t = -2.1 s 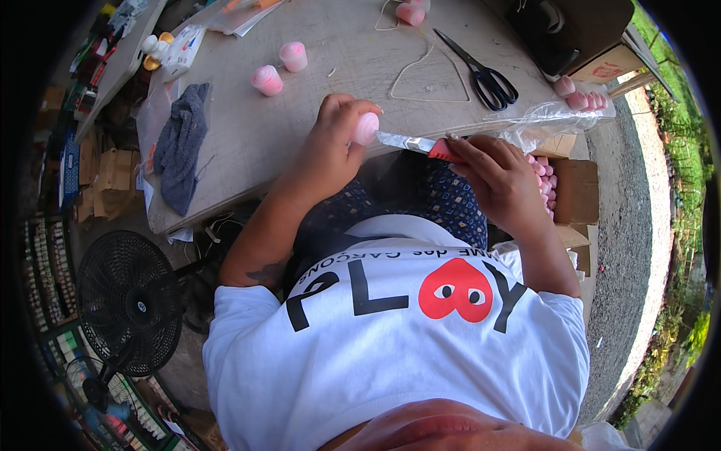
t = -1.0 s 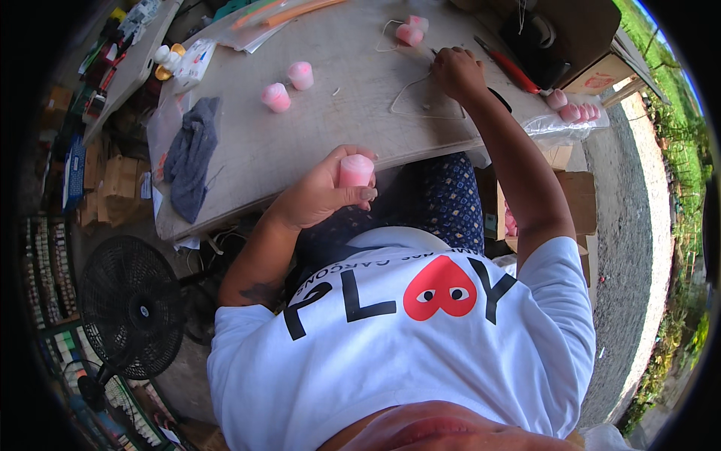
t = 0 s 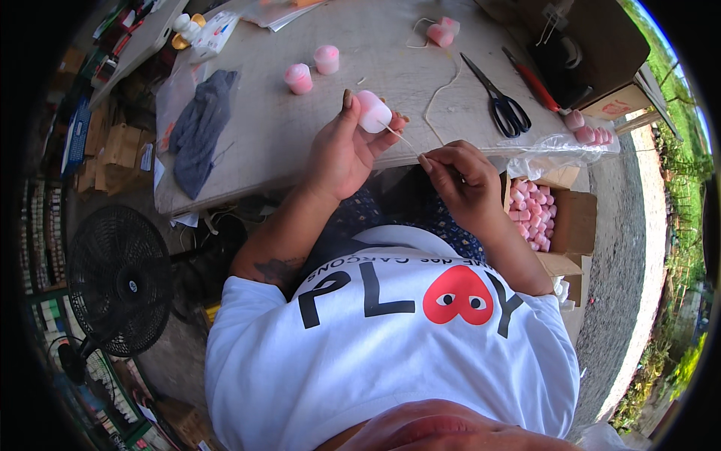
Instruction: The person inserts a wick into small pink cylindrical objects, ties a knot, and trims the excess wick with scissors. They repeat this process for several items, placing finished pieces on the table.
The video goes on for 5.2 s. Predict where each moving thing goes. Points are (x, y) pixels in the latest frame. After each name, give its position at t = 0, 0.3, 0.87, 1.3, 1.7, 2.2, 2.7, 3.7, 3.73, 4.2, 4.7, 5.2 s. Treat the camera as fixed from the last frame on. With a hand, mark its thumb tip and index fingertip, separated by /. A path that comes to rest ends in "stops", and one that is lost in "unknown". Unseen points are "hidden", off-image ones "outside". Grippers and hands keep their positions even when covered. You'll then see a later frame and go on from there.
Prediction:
small pink candle: (372, 112) (386, 118) (395, 124) (395, 123) (408, 134) (442, 64) (466, 50) stops
small pink candle: (327, 59) (327, 59) (327, 59) (327, 59) (327, 59) (327, 59) (327, 59) (370, 103) (371, 103) (388, 115) (396, 120) (403, 118)
white wick string: (428, 115) (427, 111) (427, 106) (426, 104) (439, 93) (289, 134) (430, 103) (424, 130) (423, 130) (420, 132) (447, 100) (445, 97)
left hand: (345, 94)/(379, 104) (363, 106)/(389, 105) (380, 116)/(398, 110) (390, 125)/(392, 105) (403, 129)/(408, 111) (120, 275)/(123, 234) (337, 58)/(325, 37) (333, 91)/(374, 92) (333, 92)/(374, 92) (358, 103)/(387, 96) (380, 117)/(388, 97) (399, 128)/(393, 94)
right hand: (426, 165)/(429, 159) (420, 159)/(427, 151) (413, 163)/(417, 153) (422, 155)/(424, 146) (401, 164)/(420, 121) (446, 74)/(441, 46) (405, 157)/(400, 143) (435, 155)/(442, 148) (435, 155)/(442, 149) (426, 153)/(432, 142) (433, 145)/(435, 135) (421, 151)/(429, 127)

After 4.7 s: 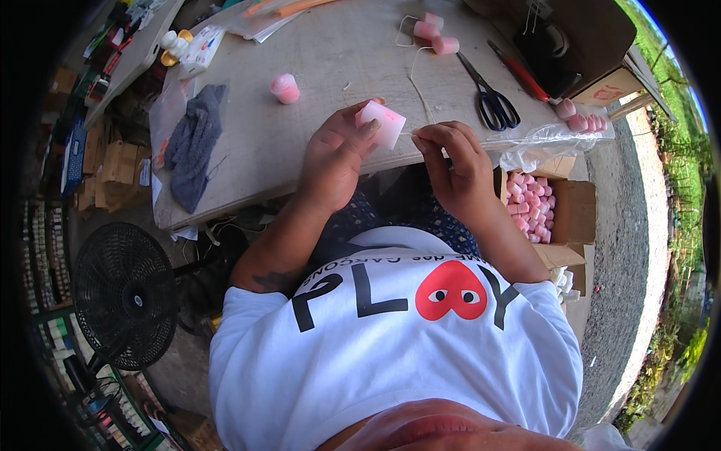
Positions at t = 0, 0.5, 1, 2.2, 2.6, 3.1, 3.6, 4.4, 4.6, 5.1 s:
small pink candle: (381, 124) (388, 122) (372, 137) (396, 49) stops
small pink candle: (285, 88) (285, 88) (285, 88) (352, 97) (363, 110) (373, 121) (381, 125) (389, 136) (393, 139) (378, 138)
white wick string: (424, 103) (423, 99) (309, 169) (410, 124) (413, 125) (403, 134) (404, 133) (409, 94) (409, 95) (405, 90)
left hand: (365, 122)/(373, 102) (385, 131)/(377, 98) (206, 230)/(239, 183) (324, 89)/(351, 82) (372, 124)/(356, 81) (366, 128)/(374, 97) (364, 131)/(387, 105) (370, 141)/(404, 117) (374, 146)/(409, 122) (368, 154)/(387, 120)
right hand: (421, 146)/(421, 136) (409, 153)/(414, 129) (393, 131)/(373, 101) (425, 147)/(428, 137) (434, 148)/(435, 137) (424, 156)/(426, 145) (422, 158)/(423, 146) (420, 164)/(420, 154) (421, 166)/(420, 156) (422, 153)/(427, 142)

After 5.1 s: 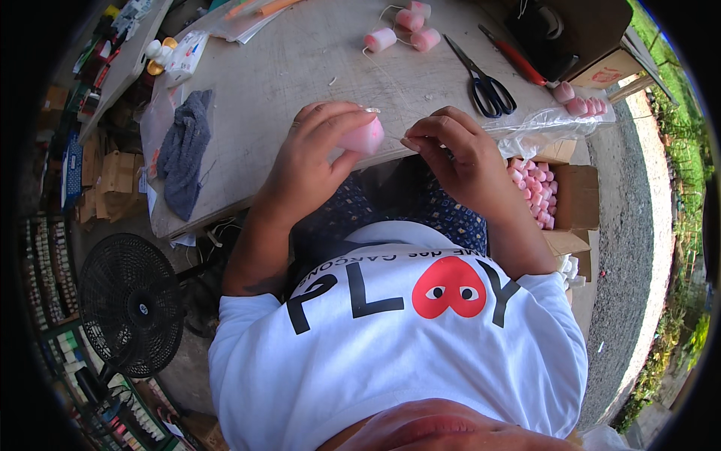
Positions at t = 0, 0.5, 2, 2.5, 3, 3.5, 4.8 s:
small pink candle: (363, 134) (372, 129) (378, 125) (377, 124) (391, 120) (399, 130) (398, 134)
white wick string: (389, 81) (377, 81) (384, 83) (377, 78) (369, 62) (377, 67) (372, 75)
left hand: (356, 151)/(372, 114) (370, 149)/(374, 105) (388, 147)/(353, 76) (385, 141)/(355, 77) (415, 149)/(384, 78) (403, 140)/(406, 99) (409, 152)/(408, 110)
right hand: (411, 146)/(416, 135) (413, 140)/(411, 122) (414, 134)/(416, 119) (413, 134)/(413, 123) (413, 137)/(414, 106) (409, 145)/(408, 132) (427, 149)/(421, 136)

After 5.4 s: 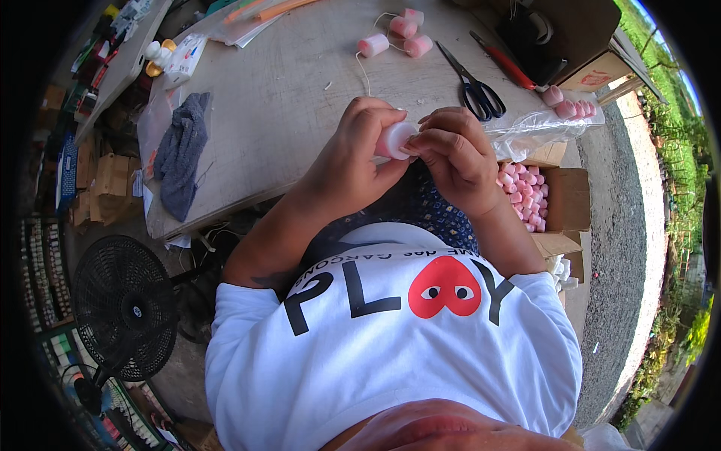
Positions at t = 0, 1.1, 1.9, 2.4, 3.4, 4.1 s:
left hand: (403, 158)/(403, 115) (386, 136)/(394, 105) (380, 137)/(400, 109) (381, 139)/(401, 113) (385, 142)/(402, 111) (389, 139)/(398, 105)

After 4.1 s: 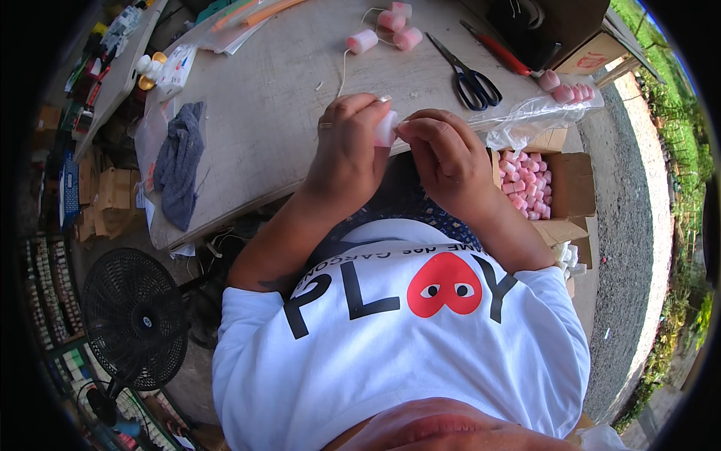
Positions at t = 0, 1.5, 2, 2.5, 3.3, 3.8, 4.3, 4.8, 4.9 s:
black scissors: (464, 72) (457, 69) (482, 72) (536, 103) (501, 98) (353, 148) (353, 145) (474, 115) (475, 119)
small pink candle: (385, 129) (368, 112) (373, 121) (386, 118) (300, 77) (279, 80) (279, 78) (229, 81) (229, 81)
white wick string: (344, 73) (343, 64) (338, 84) (341, 75) (340, 93) (360, 96) (357, 93) (323, 67) (323, 67)
left hand: (382, 136)/(388, 101) (389, 134)/(376, 92) (386, 130)/(375, 102) (398, 124)/(386, 103) (299, 57)/(314, 53) (236, 76)/(264, 43) (245, 66)/(270, 42) (345, 27)/(324, 6) (403, 19)/(382, 0)
right hand: (407, 138)/(406, 128) (456, 61)/(463, 61) (481, 109)/(472, 89) (467, 131)/(479, 90) (474, 147)/(446, 120) (394, 142)/(343, 193) (379, 147)/(348, 193) (475, 133)/(453, 147) (473, 140)/(454, 148)

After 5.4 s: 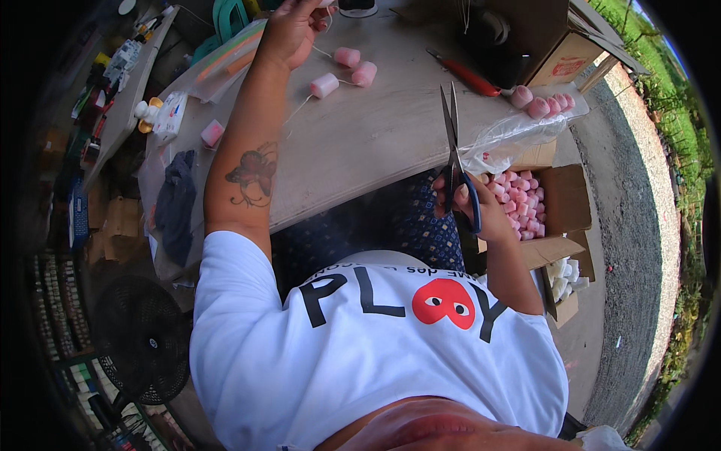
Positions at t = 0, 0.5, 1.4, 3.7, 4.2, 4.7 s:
black scissors: (455, 160) (307, 220) (548, 142) (417, 122) stops
small pink candle: (324, 85) (324, 85) (324, 85) (362, 118) (376, 119) (376, 119)
small pink candle: (324, 3) (262, 143) (522, 158) hidden hidden hidden
white wick string: (295, 110) (317, 126) (331, 118) (348, 152) (391, 162) (400, 156)
left hand: outside (247, 143)/(262, 116) (336, 174)/(308, 125) (305, 190)/(304, 177) (374, 222)/(361, 205) (383, 196)/(388, 186)
right hand: (458, 185)/(438, 182) (364, 202)/(338, 236) (547, 159)/(558, 149) (363, 87)/(385, 77) (384, 232)/(373, 215) (411, 201)/(403, 194)

